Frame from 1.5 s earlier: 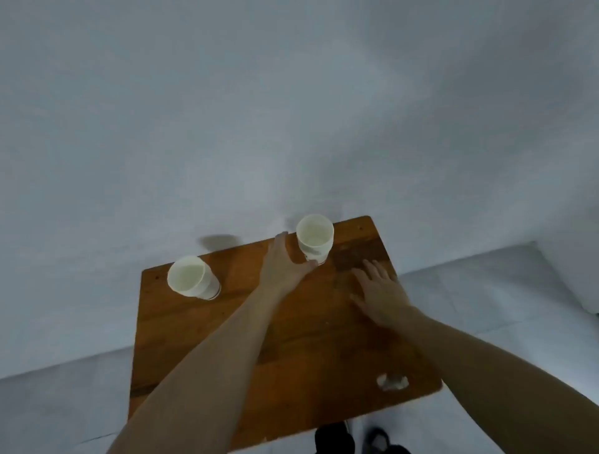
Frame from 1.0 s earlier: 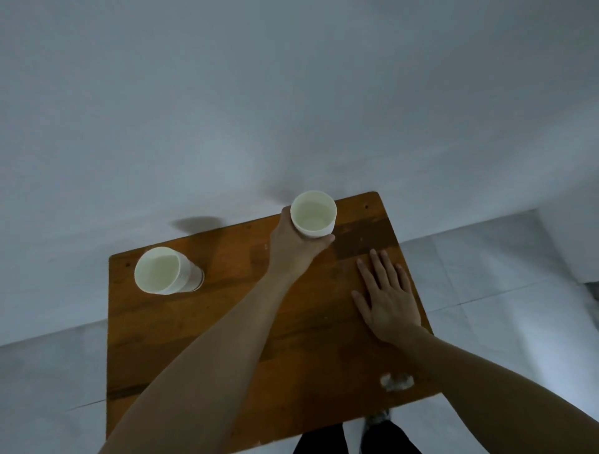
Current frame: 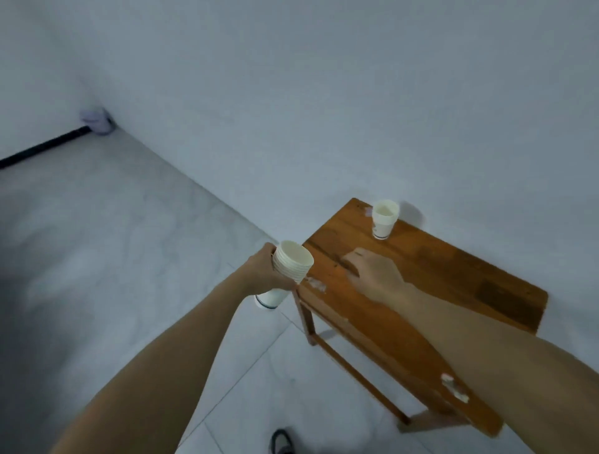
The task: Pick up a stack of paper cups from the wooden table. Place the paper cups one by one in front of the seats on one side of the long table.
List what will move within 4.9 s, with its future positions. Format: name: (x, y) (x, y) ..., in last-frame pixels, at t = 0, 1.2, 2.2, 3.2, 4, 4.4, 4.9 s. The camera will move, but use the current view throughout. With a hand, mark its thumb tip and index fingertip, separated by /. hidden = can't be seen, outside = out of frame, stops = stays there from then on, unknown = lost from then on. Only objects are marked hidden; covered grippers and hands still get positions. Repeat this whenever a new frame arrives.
stack of white paper cups: (284, 273) outside outside outside outside outside outside
left hand: (297, 287)/(282, 256) outside outside outside outside outside outside
right hand: (345, 267)/(342, 258) outside outside outside outside outside outside

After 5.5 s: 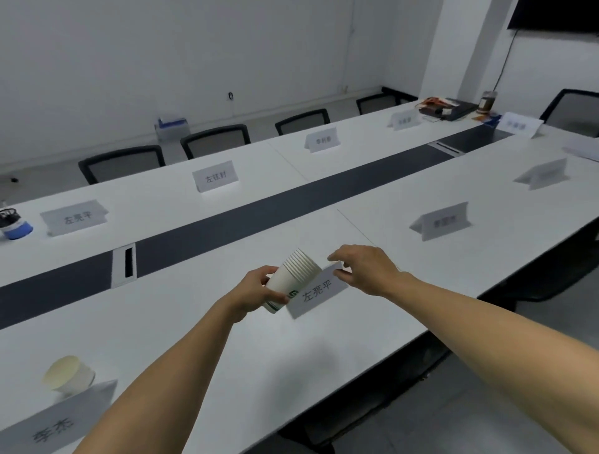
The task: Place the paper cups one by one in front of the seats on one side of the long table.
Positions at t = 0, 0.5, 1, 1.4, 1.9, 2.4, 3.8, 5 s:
stack of white paper cups: (291, 279) (292, 256) (277, 265) (261, 275) (264, 261) (371, 226) (471, 184) (429, 199)
white paper cup: hidden hidden (291, 233) (304, 251) (301, 261) stops
left hand: (286, 302)/(283, 275) (294, 274)/(285, 256) (284, 279)/(270, 265) (270, 286)/(253, 278) (270, 272)/(255, 262) (376, 240)/(362, 224) (479, 195)/(464, 186) (440, 205)/(421, 199)
right hand: (334, 269)/(328, 256) (316, 241)/(313, 242) (306, 231)/(308, 234) (315, 246)/(316, 252) (321, 250)/(313, 253) (422, 224)/(414, 224) (492, 173)/(486, 176) (449, 194)/(437, 196)

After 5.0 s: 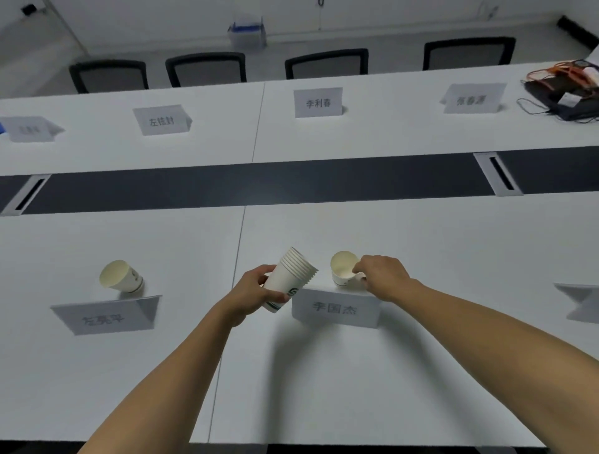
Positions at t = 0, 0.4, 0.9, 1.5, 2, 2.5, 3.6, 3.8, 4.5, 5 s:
stack of white paper cups: (288, 278) (411, 287) outside outside outside outside outside outside outside outside
left hand: (287, 300)/(284, 271) (405, 314)/(402, 277) outside outside outside outside outside outside outside outside
right hand: (366, 274)/(353, 268) (488, 304)/(473, 290) outside outside outside outside outside outside outside outside

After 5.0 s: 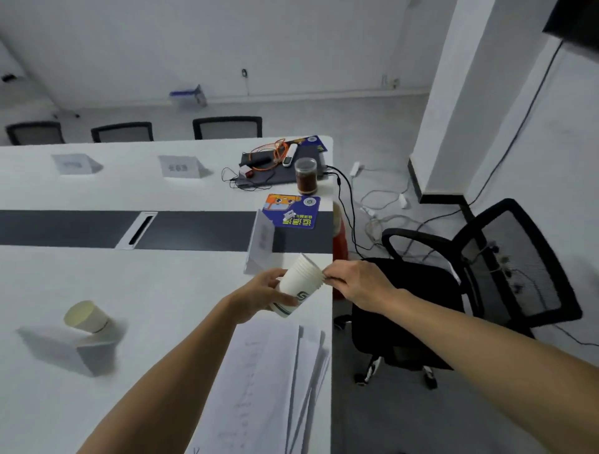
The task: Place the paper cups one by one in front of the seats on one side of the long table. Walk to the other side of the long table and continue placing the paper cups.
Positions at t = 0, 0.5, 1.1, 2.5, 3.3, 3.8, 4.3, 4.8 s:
stack of white paper cups: (298, 285) (276, 281) (217, 272) outside hidden hidden hidden hidden
white paper cup: hidden hidden (231, 203) (254, 237) hidden hidden hidden hidden
left hand: (300, 303)/(298, 280) (280, 301)/(271, 282) (225, 279)/(211, 271) outside unknown
right hand: (325, 279)/(323, 277) (299, 266)/(296, 265) (239, 208)/(241, 212) (181, 387)/(164, 393) unknown

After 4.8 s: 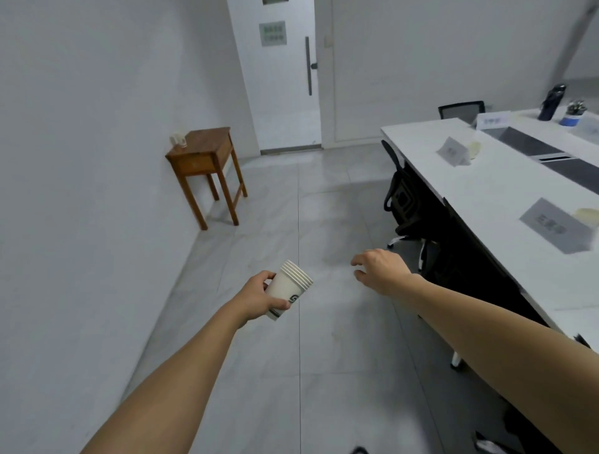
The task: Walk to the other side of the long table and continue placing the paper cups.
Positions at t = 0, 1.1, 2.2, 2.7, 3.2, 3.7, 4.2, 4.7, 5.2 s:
stack of white paper cups: (287, 288) (291, 136) (323, 94) (354, 85) (387, 78) (423, 79) (456, 78) (483, 83) (488, 96)
white paper cup: hidden hidden hidden hidden hidden hidden hidden (488, 58) (499, 92)
left hand: (291, 306)/(281, 280) (291, 139)/(289, 135) (321, 96)/(322, 94) (352, 86)/(354, 85) (383, 79)/(389, 79) (417, 79)/(425, 79) (450, 79)/(459, 79) (477, 83)/(486, 85) (482, 95)/(492, 99)
right hand: (356, 269)/(352, 262) (316, 133)/(317, 133) (339, 93)/(341, 93) (368, 85)/(369, 86) (392, 78)/(394, 79) (424, 77)/(425, 80) (457, 77)/(458, 80) (490, 77)/(490, 80) (497, 108)/(495, 112)

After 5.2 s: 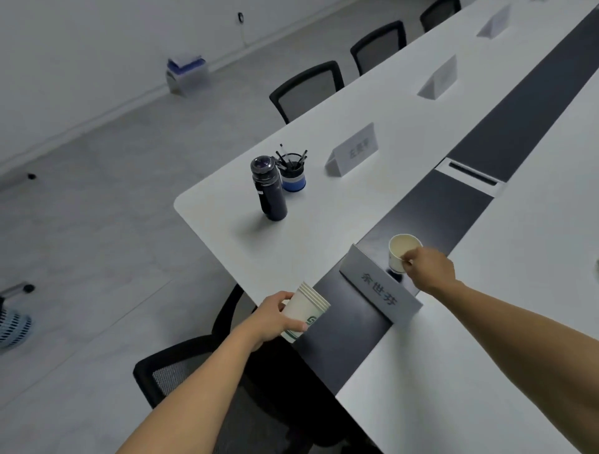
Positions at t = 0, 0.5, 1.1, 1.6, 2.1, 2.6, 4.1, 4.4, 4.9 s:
stack of white paper cups: (302, 311) (295, 308) (45, 385) outside outside outside (195, 28) (240, 19) (298, 19)
white paper cup: (403, 253) (398, 257) (325, 310) hidden hidden hidden hidden hidden hidden
left hand: (306, 329)/(298, 299) (299, 327)/(291, 298) (38, 420)/(50, 370) outside outside outside (187, 32)/(201, 27) (232, 23)/(245, 18) (290, 20)/(304, 20)
right hand: (411, 260)/(406, 265) (406, 264)/(401, 260) (175, 318)/(177, 306) (18, 300)/(29, 286) outside (3, 134)/(11, 131) (219, 33)/(225, 33) (260, 23)/(266, 24) (306, 22)/(312, 23)

